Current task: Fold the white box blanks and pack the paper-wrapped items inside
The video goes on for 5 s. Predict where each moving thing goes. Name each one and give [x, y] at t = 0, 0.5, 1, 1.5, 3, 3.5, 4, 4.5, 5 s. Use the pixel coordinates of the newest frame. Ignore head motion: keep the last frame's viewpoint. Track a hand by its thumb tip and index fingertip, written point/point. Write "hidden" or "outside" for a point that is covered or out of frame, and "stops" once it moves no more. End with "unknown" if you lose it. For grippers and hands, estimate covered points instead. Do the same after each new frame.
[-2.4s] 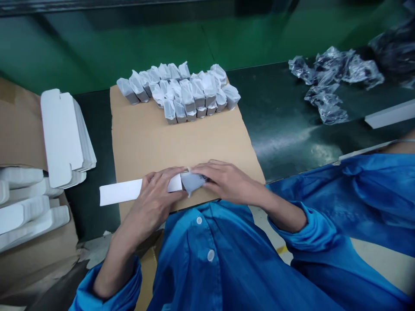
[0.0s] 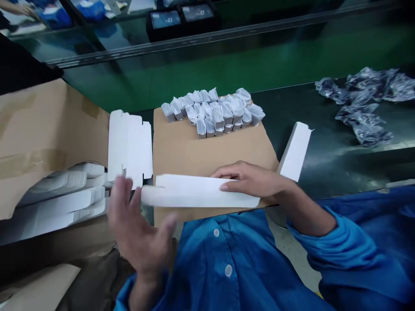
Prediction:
white cardboard box: [201, 192] [204, 195] [212, 198] [186, 196] [199, 211] [199, 209] [191, 199] [194, 184] [187, 183]
paper-wrapped item: [218, 117] [218, 117] [218, 117] [218, 117] [218, 117] [218, 117] [218, 118] [228, 165] [232, 157]
left hand: [186, 208]/[168, 185] [178, 202]/[183, 190] [174, 195]/[177, 190] [202, 189]/[170, 167] [211, 205]/[185, 169] [211, 206]/[185, 171] [175, 173]/[165, 155] [189, 192]/[198, 177] [206, 192]/[225, 184]
right hand: [217, 187]/[206, 185] [217, 201]/[207, 176] [226, 192]/[215, 180] [198, 214]/[194, 174] [199, 188]/[195, 185] [202, 197]/[194, 196] [226, 120]/[209, 112] [225, 164]/[233, 160] [234, 155]/[230, 153]

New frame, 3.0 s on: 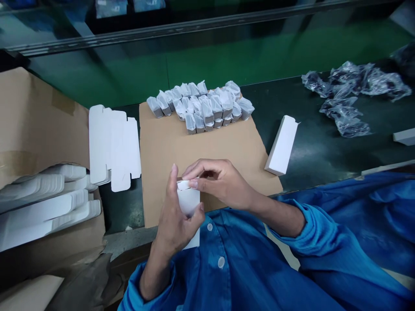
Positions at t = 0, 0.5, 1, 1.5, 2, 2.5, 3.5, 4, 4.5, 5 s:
white cardboard box: [189, 209] [189, 206] [180, 197] [184, 181] [177, 180] [178, 183] [169, 185] [286, 144] stops
white cardboard box: [124, 151] [124, 151] [124, 151] [124, 151] [124, 151] [124, 151] [124, 151] [123, 147] [169, 144] [197, 186]
paper-wrapped item: [207, 111] [207, 111] [207, 111] [219, 160] [222, 152] [232, 139] hidden hidden hidden hidden
left hand: [202, 201]/[173, 166] [203, 202]/[174, 168] [164, 171]/[152, 152] [180, 189]/[189, 173] [197, 187]/[216, 179] [199, 190]/[214, 194] [205, 185]/[212, 179] [123, 167]/[101, 160] [174, 195]/[159, 182] [168, 188]/[172, 179]
right hand: [187, 186]/[184, 183] [191, 194]/[183, 194] [216, 113]/[198, 104] [216, 158]/[223, 155] [224, 150]/[221, 147] [234, 147]/[231, 136] [210, 177]/[206, 158] [294, 111]/[293, 96] [185, 163]/[179, 140] [209, 196]/[196, 166]

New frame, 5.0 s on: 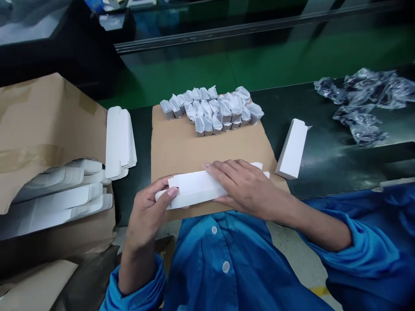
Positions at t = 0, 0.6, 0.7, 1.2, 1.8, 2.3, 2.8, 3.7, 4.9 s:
white cardboard box: [204, 187] [216, 148] [197, 175] [193, 197] [204, 198] [199, 197] [189, 198] [180, 183] [180, 189]
paper-wrapped item: [208, 125] [208, 125] [208, 125] [208, 125] [208, 125] [208, 125] [209, 122] [218, 142] [250, 166]
paper-wrapped item: [200, 126] [200, 126] [200, 126] [200, 126] [200, 126] [200, 126] [203, 134] [210, 152] [209, 150]
left hand: [178, 186]/[181, 178] [168, 195]/[154, 166] [195, 197]/[159, 167] [208, 194]/[192, 172] [216, 192]/[185, 162] [208, 195]/[191, 162] [181, 168]/[154, 148] [182, 189]/[194, 171] [205, 191]/[210, 171]
right hand: [216, 197]/[205, 167] [220, 169]/[223, 148] [211, 184]/[210, 161] [212, 171]/[201, 166] [203, 177]/[199, 174] [205, 191]/[195, 183] [201, 135]/[193, 134] [214, 137]/[224, 143] [255, 171]/[249, 159]

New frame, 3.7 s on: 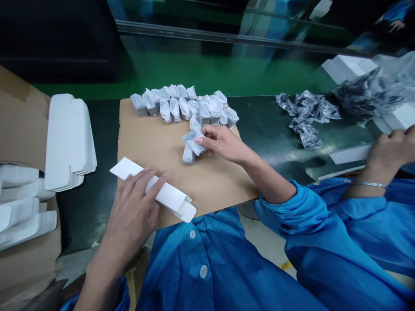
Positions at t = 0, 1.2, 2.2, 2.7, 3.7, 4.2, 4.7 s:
white cardboard box: [156, 188] [153, 196] [155, 204] [268, 158] stops
white cardboard box: [62, 143] [62, 143] [62, 143] [70, 127] [184, 188] [183, 197] [187, 164]
paper-wrapped item: [197, 143] [227, 166] hidden hidden hidden hidden hidden
left hand: [157, 195]/[172, 175] [184, 195]/[189, 174] [191, 205]/[204, 196] [88, 159]/[86, 149] [154, 189]/[152, 184] [157, 203]/[158, 195] [168, 214]/[122, 177]
right hand: [194, 138]/[204, 144] [232, 172]/[227, 160] [199, 191]/[190, 171] [260, 141]/[256, 122] [196, 194]/[186, 173] [200, 197]/[188, 180] [201, 181]/[204, 160]

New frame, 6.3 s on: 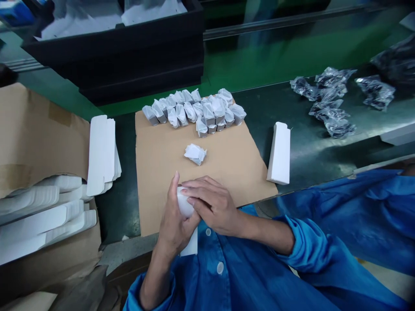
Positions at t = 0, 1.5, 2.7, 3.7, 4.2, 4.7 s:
white cardboard box: [187, 212] [162, 189] [155, 206] [168, 216] [277, 155] [283, 147]
white cardboard box: hidden hidden hidden hidden [88, 148] [98, 146]
paper-wrapped item: [195, 154] [217, 155] [192, 185] hidden hidden hidden
left hand: [199, 204]/[175, 174] [183, 196]/[201, 198] [180, 199]/[186, 201] [198, 216]/[189, 201] [129, 171]/[101, 152] [95, 176]/[94, 170]
right hand: [190, 198]/[178, 193] [223, 161]/[214, 151] [198, 188]/[188, 168] [203, 217]/[186, 196] [270, 119]/[266, 101] [186, 191]/[174, 172]

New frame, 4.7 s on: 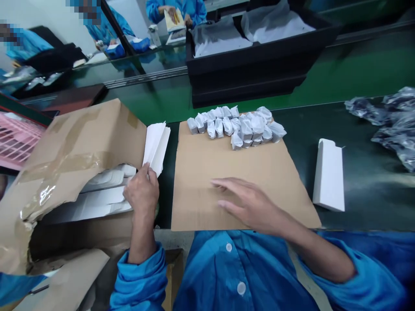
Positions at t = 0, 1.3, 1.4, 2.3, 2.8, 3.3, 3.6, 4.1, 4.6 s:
white cardboard box: [154, 147] [215, 164] [231, 154] [228, 201] [207, 188] [225, 206] [235, 208] [238, 211] [232, 210]
flat white box blank: hidden [197, 179] [188, 175] [198, 178] stops
left hand: [149, 170]/[147, 165] [191, 177]/[189, 174] [183, 176]/[177, 171] [194, 193]/[198, 188] [230, 193]/[206, 171] [233, 210]/[216, 178] [240, 212]/[230, 181] [239, 218]/[229, 188] [239, 213]/[210, 172]
right hand: [221, 199]/[211, 179] [227, 166]/[226, 169] [241, 159]/[239, 160] [247, 197]/[236, 186] [227, 218]/[227, 181] [226, 213]/[216, 190] [240, 206]/[233, 190] [257, 159]/[250, 167] [230, 193]/[230, 190]

